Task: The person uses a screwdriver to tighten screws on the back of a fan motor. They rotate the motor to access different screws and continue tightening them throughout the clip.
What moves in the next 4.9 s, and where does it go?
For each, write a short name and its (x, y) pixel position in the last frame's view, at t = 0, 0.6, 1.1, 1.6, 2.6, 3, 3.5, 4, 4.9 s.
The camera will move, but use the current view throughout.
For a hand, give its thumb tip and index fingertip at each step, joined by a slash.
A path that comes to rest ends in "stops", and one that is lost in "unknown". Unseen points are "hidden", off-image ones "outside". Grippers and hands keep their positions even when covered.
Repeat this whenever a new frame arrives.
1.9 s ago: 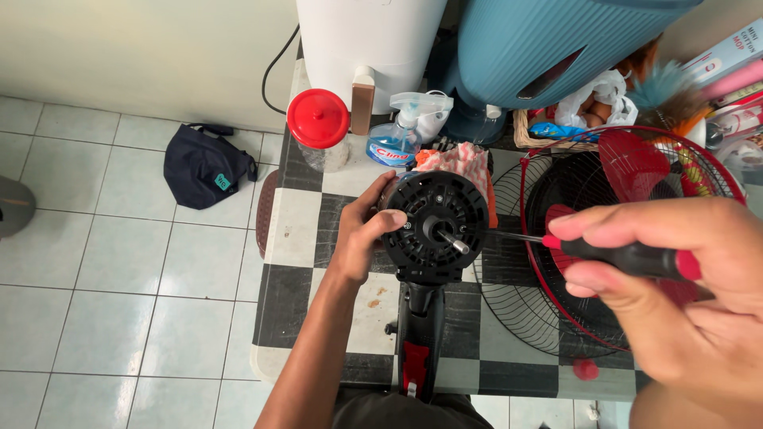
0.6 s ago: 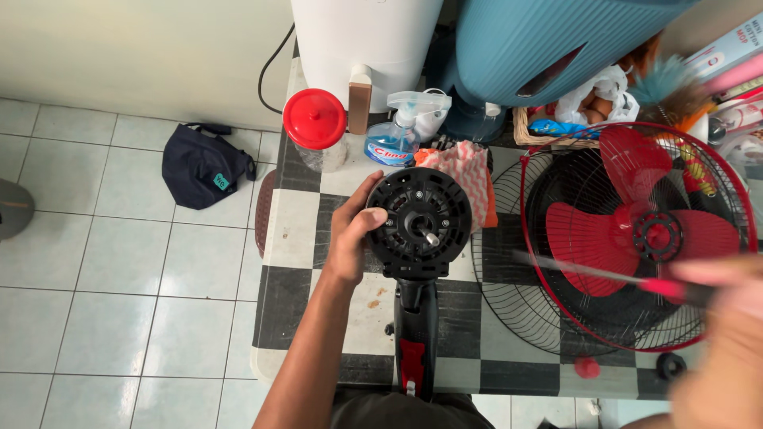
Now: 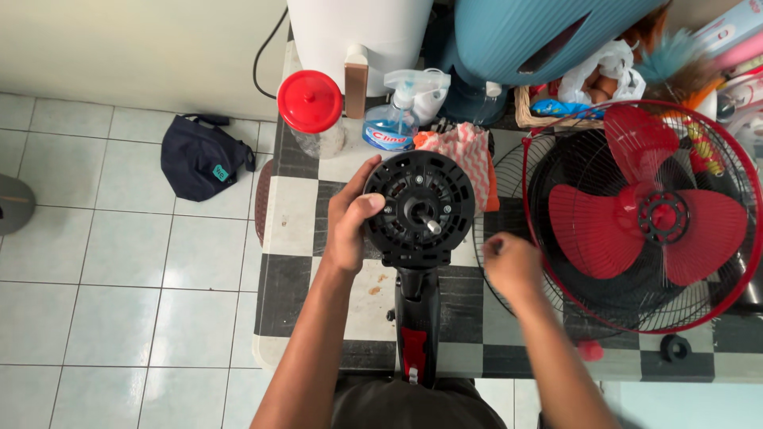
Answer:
black fan motor with stand neck: (417, 238) (424, 241) (425, 209) (433, 196) (439, 183) (392, 197) (385, 219) (539, 125) (539, 125)
red and black screwdriver: (503, 248) (469, 244) (455, 293) (454, 289) (440, 285) (428, 273) (428, 274) (492, 214) (527, 302)
left hand: (373, 202)/(378, 160) (374, 196)/(378, 157) (395, 174)/(389, 148) (401, 175)/(392, 149) (385, 173)/(384, 150) (348, 181)/(350, 161) (352, 179)/(357, 174) (335, 176)/(313, 156) (314, 262)/(294, 249)
right hand: (483, 242)/(488, 240) (463, 240)/(466, 241) (416, 305)/(428, 277) (419, 292)/(430, 286) (409, 294)/(415, 280) (403, 289)/(404, 277) (402, 291)/(407, 279) (474, 215)/(473, 200) (514, 290)/(488, 262)

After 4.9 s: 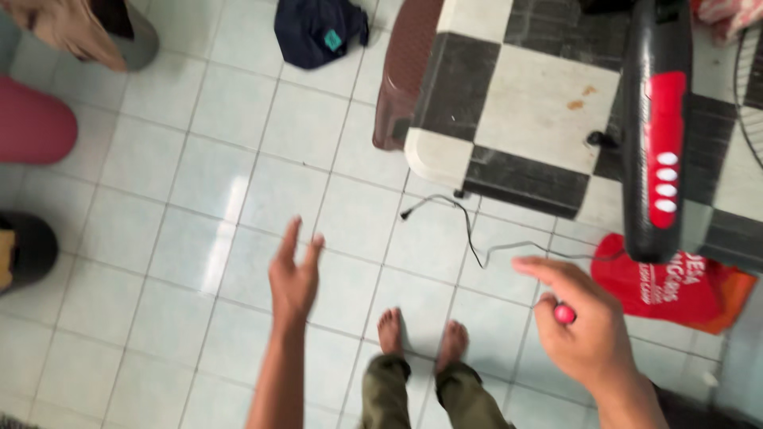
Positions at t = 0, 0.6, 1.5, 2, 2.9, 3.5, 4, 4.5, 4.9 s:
red and black screwdriver: (563, 313) (500, 296) (422, 294) (428, 218) (441, 183) (458, 183) (445, 170) (440, 184) (425, 193)
small metal screw: hidden hidden hidden (297, 205) (416, 175) hidden hidden (412, 186) (404, 185)
left hand: (319, 237)/(297, 219) (414, 283)/(394, 260) (387, 269)/(377, 247) (303, 207)/(292, 204) (408, 178)/(412, 174) (405, 183)/(407, 179) (378, 186)/(381, 185) (409, 192)/(396, 187) (399, 189)/(388, 185)
right hand: (548, 297)/(522, 261) (497, 288)/(475, 252) (413, 289)/(405, 252) (415, 227)/(418, 217) (418, 192)/(429, 174) (440, 189)/(449, 178) (430, 171)/(436, 161) (421, 185)/(423, 178) (412, 196)/(416, 182)

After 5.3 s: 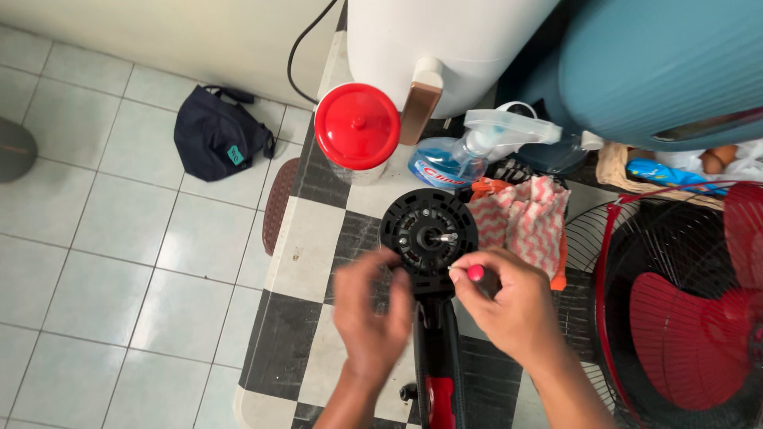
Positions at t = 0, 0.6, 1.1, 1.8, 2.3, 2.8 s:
black fan motor with stand neck: (432, 268) (443, 270) (437, 272) (438, 269) (451, 267) (452, 263)
red and black screwdriver: (483, 280) (506, 266) (500, 257) (509, 252) (535, 251) (532, 255)
small metal screw: (451, 269) (476, 253) (468, 244) (476, 239) (504, 232) (497, 238)
left hand: (405, 272)/(387, 248) (410, 216)/(388, 205) (411, 220)/(407, 192) (378, 205)/(393, 179) (406, 187)/(403, 178) (426, 206)/(393, 170)
right hand: (454, 276)/(459, 266) (480, 256)/(485, 249) (475, 249)/(475, 248) (484, 245)/(478, 237) (512, 237)/(504, 232) (506, 242)/(504, 236)

